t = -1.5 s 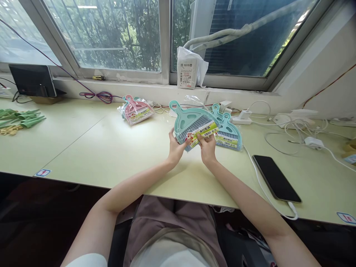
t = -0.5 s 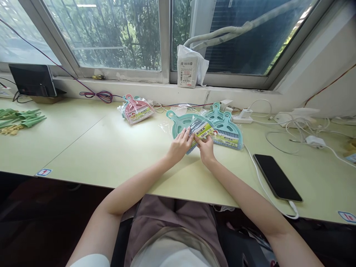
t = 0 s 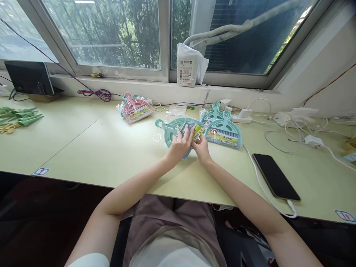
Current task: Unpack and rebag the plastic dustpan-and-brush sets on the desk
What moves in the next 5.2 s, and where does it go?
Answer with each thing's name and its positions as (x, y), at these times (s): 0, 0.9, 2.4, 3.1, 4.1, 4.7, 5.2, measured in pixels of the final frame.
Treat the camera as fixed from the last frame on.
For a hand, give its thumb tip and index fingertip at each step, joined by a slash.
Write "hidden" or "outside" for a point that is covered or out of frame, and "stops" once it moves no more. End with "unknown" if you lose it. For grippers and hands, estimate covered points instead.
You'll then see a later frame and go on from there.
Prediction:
bagged teal dustpan-and-brush set: (182, 131) (188, 128) (195, 124) (193, 125) (192, 125) (190, 126) (176, 120)
left hand: (191, 139)/(195, 131) (192, 141)/(197, 135) (192, 135)/(193, 131) (193, 138)/(190, 134) (189, 139)/(185, 132) (188, 138)/(185, 132) (169, 130)/(170, 125)
right hand: (187, 139)/(191, 133) (192, 135)/(196, 132) (199, 131)/(204, 129) (196, 133)/(202, 129) (194, 135)/(196, 133) (194, 135)/(195, 133) (203, 136)/(197, 125)

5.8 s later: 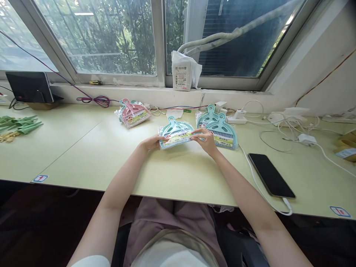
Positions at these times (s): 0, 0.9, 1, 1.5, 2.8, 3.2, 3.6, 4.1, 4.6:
bagged teal dustpan-and-brush set: (176, 133) (178, 131) (178, 131) (179, 132) (184, 126) (186, 125) (186, 125) (188, 129) (219, 134)
left hand: (169, 140)/(170, 137) (170, 140)/(172, 137) (171, 140)/(172, 137) (172, 142)/(173, 138) (177, 131)/(175, 132) (178, 132)/(175, 132) (179, 132)/(176, 131) (180, 136)/(179, 134) (184, 138)/(185, 140)
right hand: (191, 137)/(189, 138) (193, 135)/(190, 135) (194, 134)/(190, 135) (194, 134)/(192, 130) unknown

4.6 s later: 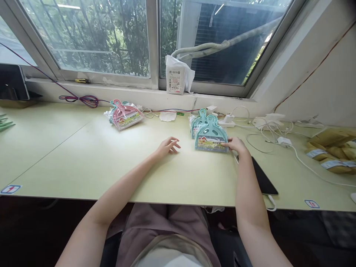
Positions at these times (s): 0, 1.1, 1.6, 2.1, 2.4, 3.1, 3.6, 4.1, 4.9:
pink dustpan: (125, 115) (125, 114) (146, 135) (162, 137) (175, 142) (173, 136) (175, 140) (174, 140) (169, 134)
pink brush with white bristles: (126, 116) (125, 115) (148, 135) (162, 138) (175, 142) (174, 137) (174, 141) (174, 142) (170, 135)
clear plastic bag: (127, 116) (126, 115) (148, 136) (162, 139) (175, 143) (174, 138) (174, 142) (174, 143) (169, 136)
colorful paper label card: (129, 120) (130, 119) (153, 139) (162, 145) (170, 149) (174, 146) (172, 151) (172, 151) (171, 140)
left hand: (178, 141)/(179, 142) (132, 129)/(127, 122) (148, 148)/(150, 146) unknown
right hand: (220, 145)/(224, 144) (183, 147)/(179, 148) (180, 150)/(177, 152) (169, 159)/(164, 146) (170, 157)/(167, 146) (174, 154)/(169, 149) (170, 160)/(170, 151) (170, 160)/(170, 152) (171, 153)/(170, 156)

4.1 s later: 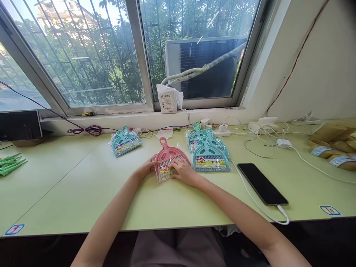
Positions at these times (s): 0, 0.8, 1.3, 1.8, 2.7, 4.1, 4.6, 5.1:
pink dustpan: (169, 159) (164, 154) (167, 150) (167, 158) (166, 158) (160, 151) (181, 158) (137, 148)
pink brush with white bristles: (170, 160) (164, 155) (167, 152) (168, 158) (167, 158) (161, 153) (183, 160) (176, 163)
clear plastic bag: (170, 161) (164, 155) (165, 151) (158, 147) (110, 151) (114, 156) stops
colorful paper label card: (169, 169) (166, 159) (171, 159) (173, 162) (172, 163) (169, 176) stops
right hand: (171, 178)/(170, 170) (171, 171)/(170, 174) (175, 159)/(176, 157) (176, 160)/(177, 157) (175, 161)/(176, 157) (173, 165)/(173, 154) (177, 163)/(183, 163) (175, 168)/(177, 167)

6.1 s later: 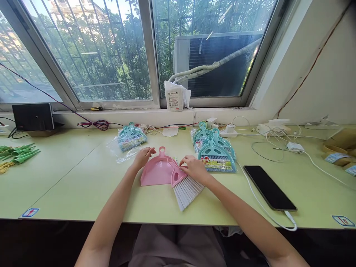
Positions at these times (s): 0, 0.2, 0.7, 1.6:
pink dustpan: (157, 171) (158, 171) (157, 165) (179, 166)
pink brush with white bristles: (184, 184) (184, 184) (178, 185) (180, 168)
left hand: (154, 148)/(156, 154) (157, 151)/(157, 155) (159, 149)/(157, 151) (179, 158)/(178, 152)
right hand: (180, 167)/(180, 167) (182, 167)/(180, 167) (176, 168)/(175, 166) (182, 156)/(183, 150)

